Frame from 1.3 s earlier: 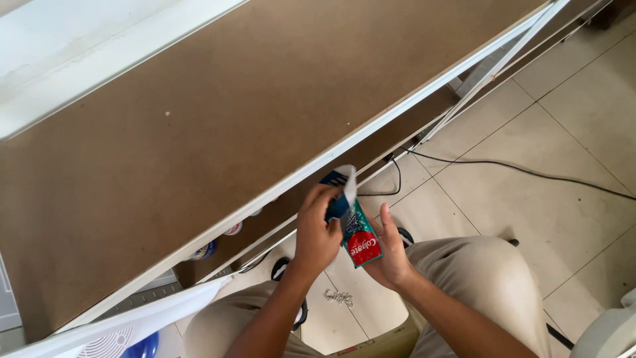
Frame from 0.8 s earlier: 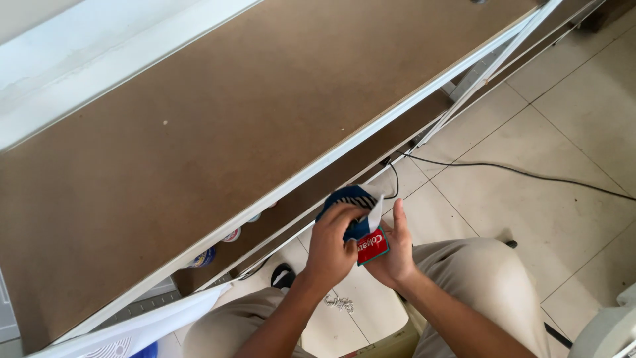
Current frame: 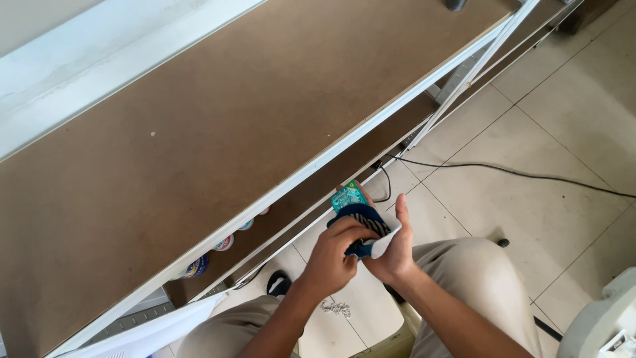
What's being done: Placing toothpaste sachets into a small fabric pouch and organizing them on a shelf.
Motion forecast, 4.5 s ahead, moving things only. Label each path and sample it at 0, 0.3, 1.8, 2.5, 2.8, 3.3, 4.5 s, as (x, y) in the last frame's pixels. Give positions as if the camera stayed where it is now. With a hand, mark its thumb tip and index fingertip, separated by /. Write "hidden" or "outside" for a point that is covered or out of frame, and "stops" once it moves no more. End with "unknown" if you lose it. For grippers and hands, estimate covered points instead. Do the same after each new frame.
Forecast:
red and green Colgate toothpaste sachet: (355, 213) (353, 211) (354, 232) (262, 328) outside outside outside
blue and white striped cloth: (364, 228) (362, 227) (341, 214) (222, 355) outside outside hidden
left hand: (349, 254)/(374, 236) (350, 256)/(373, 235) (329, 245)/(344, 218) outside/(234, 352) outside outside unknown
right hand: (408, 189)/(352, 190) (400, 195)/(351, 184) (373, 214)/(347, 212) (284, 312)/(246, 319) outside outside outside

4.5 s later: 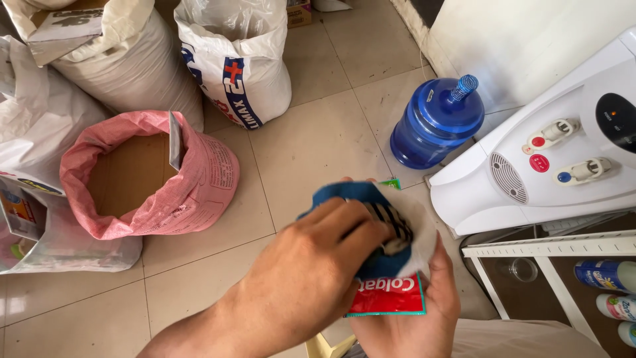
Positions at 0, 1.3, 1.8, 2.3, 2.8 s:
red and green Colgate toothpaste sachet: (386, 278) (371, 275) (368, 275) (366, 267) (377, 269)
blue and white striped cloth: (373, 228) (353, 218) (352, 212) (347, 200) (361, 201)
left hand: (360, 263)/(385, 235) (344, 278)/(374, 227) (338, 267)/(369, 224) (338, 257)/(367, 205) (355, 260)/(380, 207)
right hand: (428, 236)/(382, 206) (417, 236)/(374, 207) (415, 238)/(374, 196) (416, 242)/(359, 218) (431, 243)/(378, 220)

